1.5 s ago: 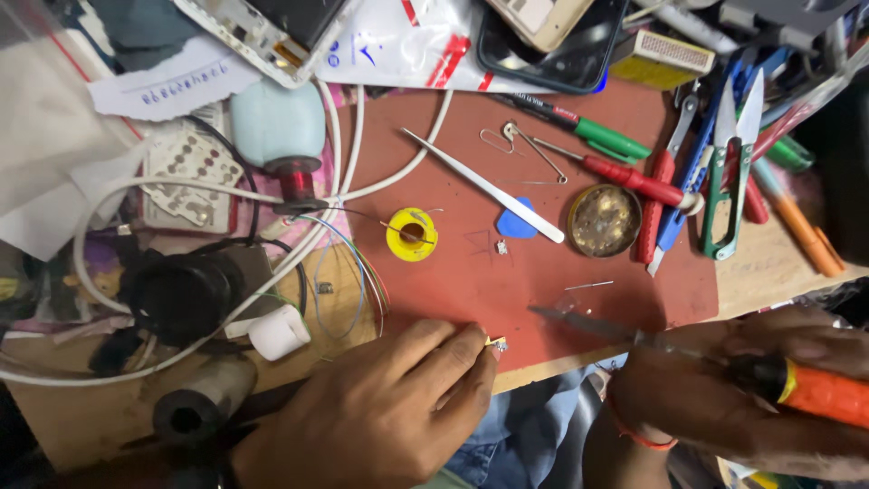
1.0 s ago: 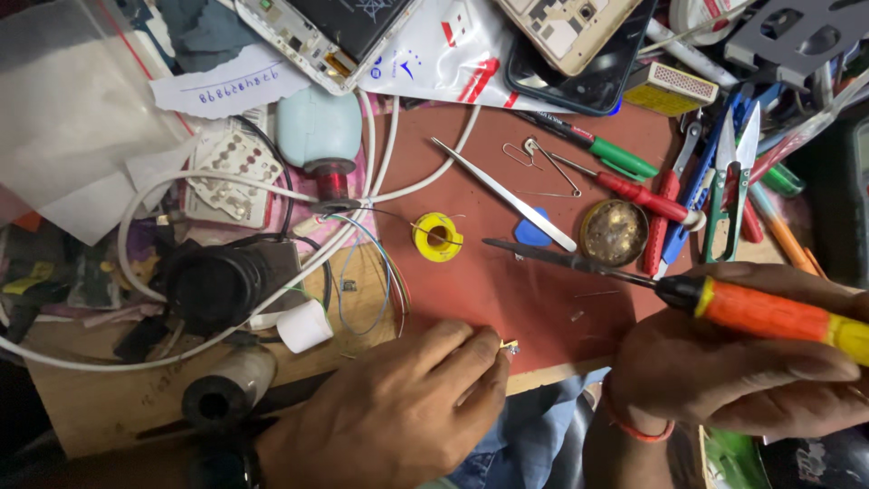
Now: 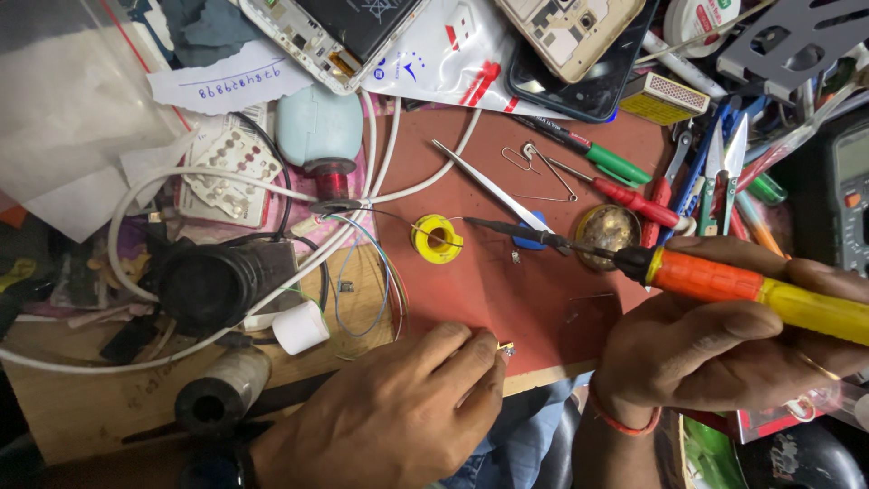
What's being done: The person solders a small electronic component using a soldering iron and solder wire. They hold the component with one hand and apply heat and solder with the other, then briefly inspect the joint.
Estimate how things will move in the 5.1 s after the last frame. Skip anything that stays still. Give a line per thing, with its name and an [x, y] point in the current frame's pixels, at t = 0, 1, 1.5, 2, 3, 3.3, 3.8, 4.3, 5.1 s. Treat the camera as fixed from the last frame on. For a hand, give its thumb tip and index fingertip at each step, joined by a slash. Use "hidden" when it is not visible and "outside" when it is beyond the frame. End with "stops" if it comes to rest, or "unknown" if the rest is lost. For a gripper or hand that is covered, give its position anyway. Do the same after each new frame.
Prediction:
orange and yellow soldering iron: [672, 270] [789, 359] [751, 401] [744, 405] [756, 416] stops
small circuit board: [505, 348] [539, 368] [543, 362] stops
left hand: [475, 411]/[492, 358] [495, 435]/[517, 382] [513, 412]/[523, 372] stops
right hand: [781, 302]/[807, 271] [816, 318]/outside [767, 348]/[831, 459] [777, 404]/[867, 419] [728, 430]/outside [728, 425]/outside [750, 429]/outside [748, 442]/outside [791, 375]/[831, 471]

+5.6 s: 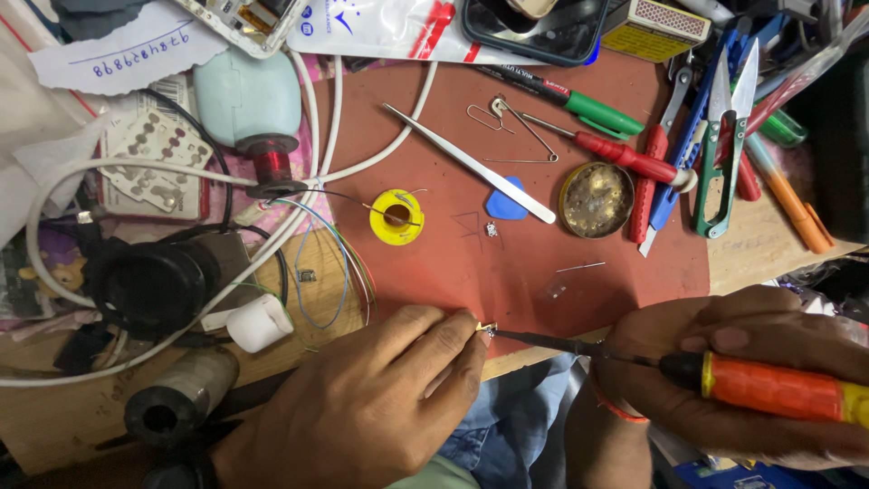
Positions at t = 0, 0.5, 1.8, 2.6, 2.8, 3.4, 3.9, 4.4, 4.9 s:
orange and yellow soldering iron: [725, 378] [753, 384] [678, 228] [738, 261] [787, 303] [720, 372] [694, 368] [689, 372] [688, 370]
small circuit board: [486, 329] [486, 330] [473, 349] [454, 345] [454, 343] [453, 338] stops
left hand: [456, 380]/[463, 343] [452, 384]/[462, 346] [447, 417]/[454, 372] [442, 395]/[469, 340] [445, 375]/[475, 305] [470, 379]/[455, 304] [475, 379]/[452, 299] stops
right hand: [715, 378]/[820, 428] [715, 356]/outside [795, 282]/[714, 221] [827, 300]/outside [837, 323]/outside [723, 327]/[830, 431] [707, 335]/[750, 425] [727, 337]/[756, 437] [739, 411]/[826, 391]

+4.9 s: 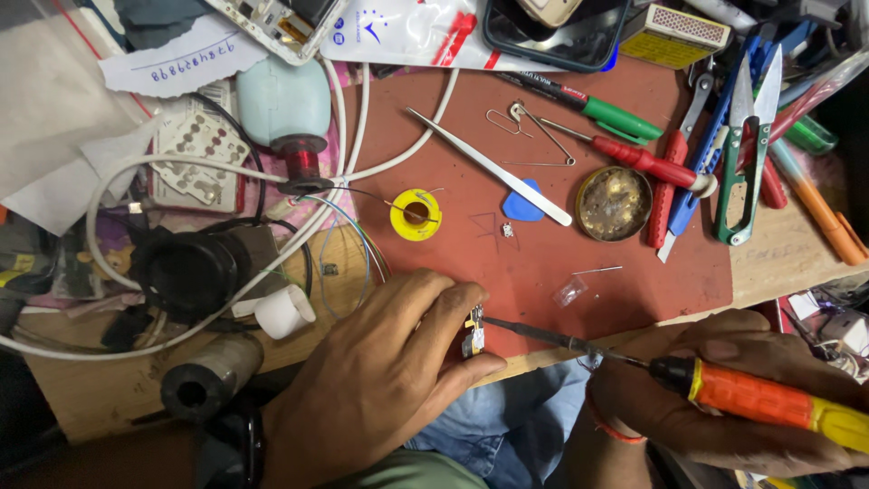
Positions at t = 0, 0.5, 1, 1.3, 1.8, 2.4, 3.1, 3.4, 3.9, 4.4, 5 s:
orange and yellow soldering iron: [714, 384] [713, 385] [748, 294] [683, 245] [670, 237] [701, 255] [761, 398] [739, 396] [728, 392] [717, 421] [716, 434]
left hand: [494, 375]/[473, 296] [493, 375]/[475, 293] [489, 384]/[471, 303] [484, 381]/[474, 304] [473, 373]/[478, 303] [475, 380]/[478, 313] [488, 364]/[473, 298] [488, 363]/[471, 291] stops
right hand: [769, 428]/[864, 412] [796, 438]/[855, 406] outside [791, 287]/[855, 249] [763, 276]/[833, 245] [816, 306]/outside [797, 346]/[860, 481] [781, 336]/[815, 467] [793, 333]/[819, 455] [686, 324]/[701, 306] [666, 378]/[727, 402]

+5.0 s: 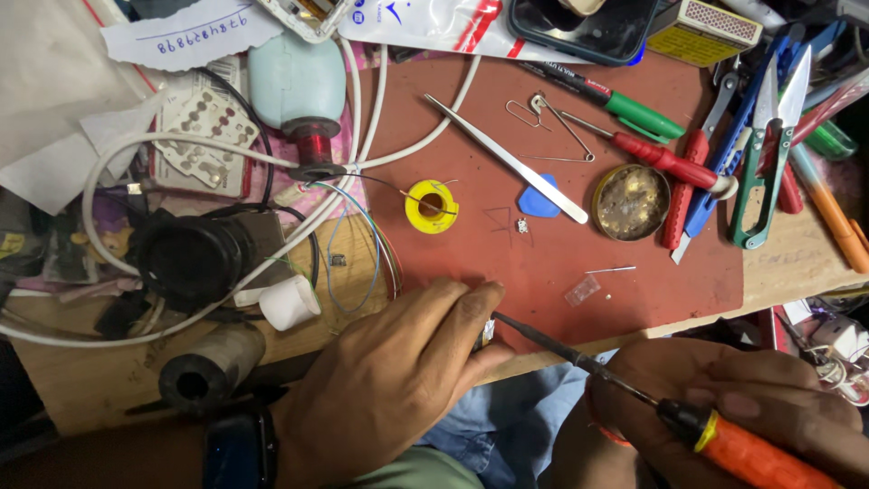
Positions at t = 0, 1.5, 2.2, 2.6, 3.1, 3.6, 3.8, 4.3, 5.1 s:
orange and yellow soldering iron: [724, 440] [706, 256] [696, 230] [699, 234] [804, 330] [771, 405] [750, 405] stops
small circuit board: [486, 330] [473, 334] [473, 342] [474, 341] [487, 331] [494, 320] stops
left hand: [504, 366]/[489, 288] [482, 365]/[484, 298] [476, 377]/[482, 304] [476, 378]/[481, 305] [488, 369]/[485, 298] [494, 361]/[487, 284] stops
right hand: [674, 382]/[735, 408] [830, 300]/[841, 269] [807, 265]/[865, 245] [824, 271]/[851, 249] [830, 322]/outside [799, 349]/outside [800, 347]/[837, 471] [808, 448]/[868, 439] [796, 463]/outside

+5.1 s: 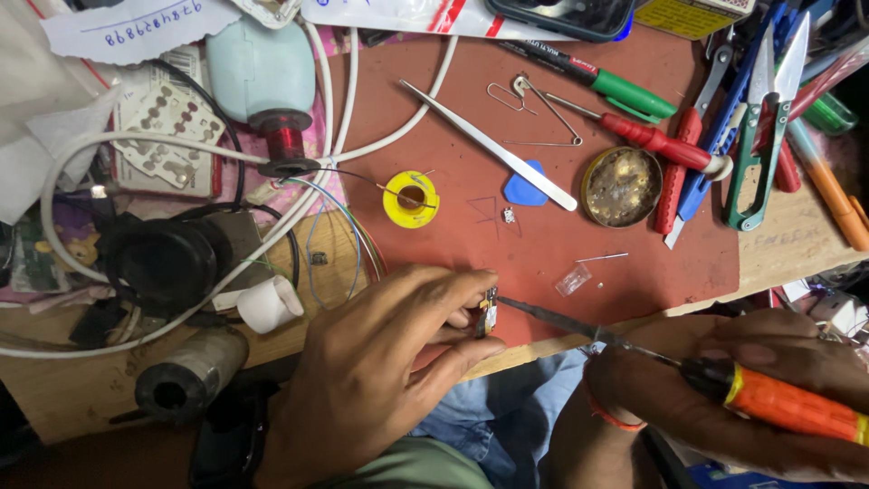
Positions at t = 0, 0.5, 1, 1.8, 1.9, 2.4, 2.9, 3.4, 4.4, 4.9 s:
orange and yellow soldering iron: [751, 390] [746, 387] [762, 389] [771, 405] [771, 404] [765, 394] stops
small circuit board: [487, 312] [485, 312] [486, 310] [478, 298] stops
left hand: [489, 353]/[481, 278] [483, 351]/[480, 277] [486, 345]/[483, 274] [468, 317]/[479, 278] stops
right hand: [800, 446]/outside [792, 438]/outside [775, 324]/[843, 440] [798, 401]/[780, 414] [793, 402]/[774, 414] [821, 440]/[760, 382] [821, 452]/[766, 382] [816, 439]/[770, 375] [825, 446]/[783, 377] [829, 448]/[784, 378]

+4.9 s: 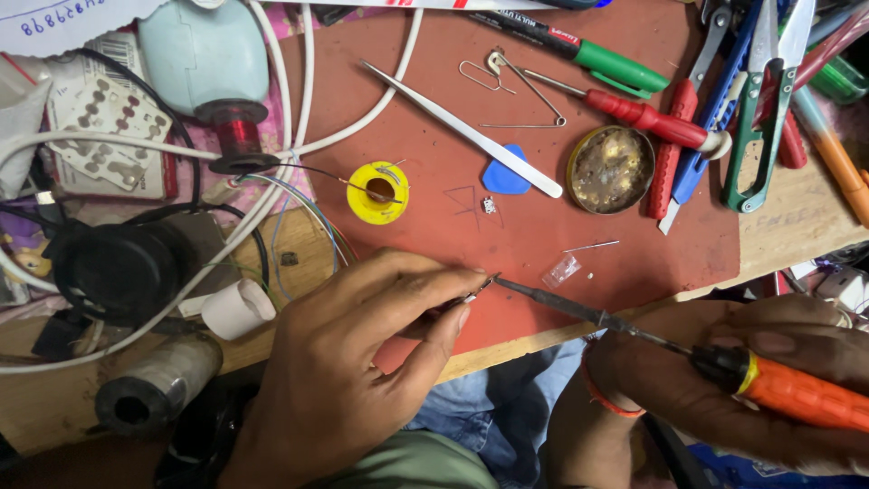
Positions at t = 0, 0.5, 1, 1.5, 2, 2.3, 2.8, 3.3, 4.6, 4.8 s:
orange and yellow soldering iron: [767, 382] [770, 384] [803, 379] [794, 374] [794, 373] [800, 375] outside outside hidden hidden
small circuit board: [468, 295] [469, 294] [468, 292] [466, 293] [466, 291] [466, 292] [475, 315] [479, 319] [476, 328] [475, 332]
red precision screwdriver: [633, 114] [633, 114] [633, 114] [633, 114] [633, 114] [633, 114] [633, 114] [633, 114] [858, 219] [816, 200]
left hand: [456, 314]/[465, 276] [454, 314]/[464, 275] [457, 311]/[467, 273] [455, 312]/[469, 272] [455, 312]/[469, 273] [458, 313]/[469, 268] [441, 327]/[474, 299] [460, 321]/[464, 286] [459, 313]/[465, 284] [456, 315]/[460, 289]
right hand: [841, 439]/[793, 366] [850, 447]/[782, 374] [865, 433]/[786, 358] outside/[772, 363] [862, 429]/[780, 361] [851, 433]/[765, 360] outside outside outside [847, 213]/outside

